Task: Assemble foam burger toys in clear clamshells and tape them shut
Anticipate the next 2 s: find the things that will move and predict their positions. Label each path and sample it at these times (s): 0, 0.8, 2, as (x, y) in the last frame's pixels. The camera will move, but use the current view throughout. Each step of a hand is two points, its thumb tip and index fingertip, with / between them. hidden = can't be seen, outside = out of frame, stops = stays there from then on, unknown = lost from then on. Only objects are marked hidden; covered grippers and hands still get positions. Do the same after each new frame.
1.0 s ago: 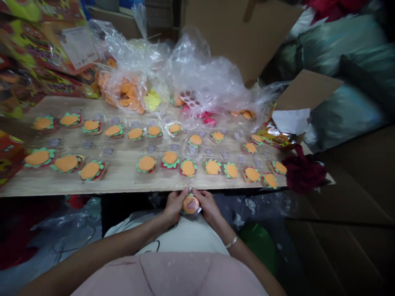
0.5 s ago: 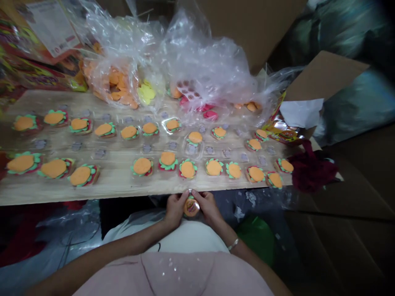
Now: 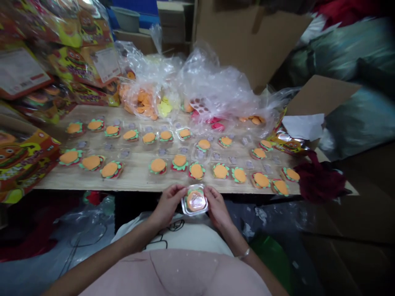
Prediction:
foam burger in labeled clear clamshell: (196, 201) (216, 202) (218, 213)
left hand: (188, 191)/(185, 195) (212, 190)/(212, 191) (220, 206)/(220, 203)
right hand: (205, 190)/(202, 192) (225, 195)/(225, 198) (353, 185)/(348, 182)

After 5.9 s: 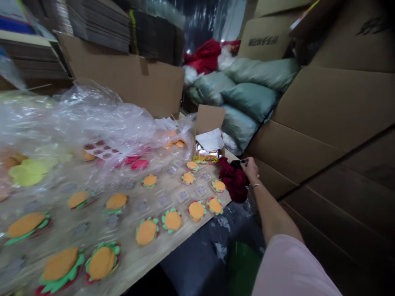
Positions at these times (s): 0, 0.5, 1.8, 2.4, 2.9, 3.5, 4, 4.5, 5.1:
small clear tape roll: (243, 163) (161, 206) outside outside outside outside hidden hidden outside
small black tape spool: (243, 162) (162, 204) outside outside outside outside stops
right hand: (244, 164)/(246, 160) (159, 219)/(165, 207) outside outside outside outside unknown

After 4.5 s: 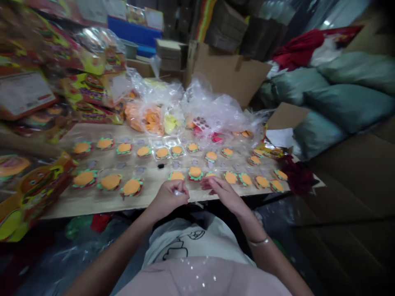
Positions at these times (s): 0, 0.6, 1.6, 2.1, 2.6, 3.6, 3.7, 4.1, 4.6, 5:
small clear tape roll: (179, 192) (225, 187) (324, 171) (322, 170) (328, 161) (333, 180) (335, 179) (336, 180) (326, 173) (326, 176)
left hand: (188, 199)/(176, 197) (231, 191)/(228, 189) (322, 173)/(326, 171) (319, 174)/(323, 171) (330, 165)/(327, 160) (338, 183)/(326, 180) (338, 183)/(328, 180) (342, 178)/(331, 177) (326, 174)/(323, 172) (323, 177)/(325, 175)
right hand: (209, 182)/(202, 185) (236, 197)/(237, 199) (326, 177)/(325, 180) (320, 181)/(320, 184) (313, 181)/(311, 185) (337, 184)/(332, 186) (339, 184)/(335, 186) (340, 181)/(336, 183) (325, 177)/(321, 178) (323, 178)/(319, 179)

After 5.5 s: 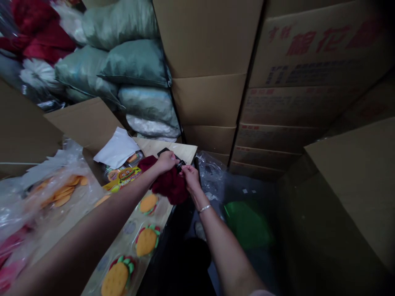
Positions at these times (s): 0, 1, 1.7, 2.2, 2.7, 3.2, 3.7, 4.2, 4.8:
small clear tape roll: (177, 161) (165, 156) (157, 190) (172, 190) (178, 194) (178, 200) (182, 190) (188, 153) (189, 154)
left hand: (178, 160)/(176, 161) (173, 157)/(168, 160) (162, 193)/(157, 194) (173, 188)/(169, 191) (181, 194)/(177, 195) (183, 204)/(178, 207) (184, 188)/(179, 195) (192, 154)/(187, 157) (189, 154)/(187, 158)
right hand: (182, 165)/(183, 167) (209, 174)/(208, 175) (188, 162)/(191, 165) (199, 171)/(198, 174) (182, 195)/(183, 195) (191, 197)/(192, 199) (193, 188)/(199, 190) (195, 157)/(197, 158) (197, 159)/(197, 160)

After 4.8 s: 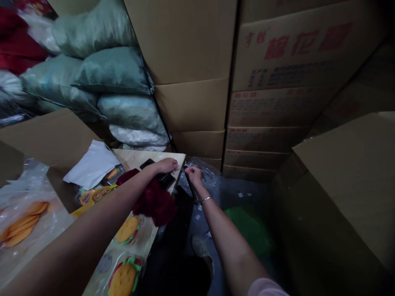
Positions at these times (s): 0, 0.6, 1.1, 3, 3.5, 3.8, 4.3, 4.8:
small clear tape roll: (176, 165) (172, 165) hidden hidden outside outside (160, 262) (157, 170)
right hand: (186, 169)/(186, 170) (181, 168)/(181, 170) (188, 168)/(188, 173) outside outside outside (185, 258)/(187, 256) (172, 176)/(174, 177)

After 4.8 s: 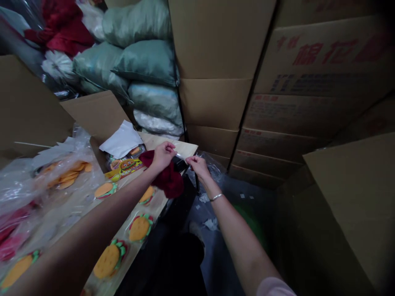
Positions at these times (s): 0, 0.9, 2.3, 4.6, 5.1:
left hand: (177, 153)/(174, 149) (163, 147)/(160, 143) outside unknown
right hand: (185, 159)/(186, 161) (192, 196)/(193, 197) outside/(135, 289) unknown

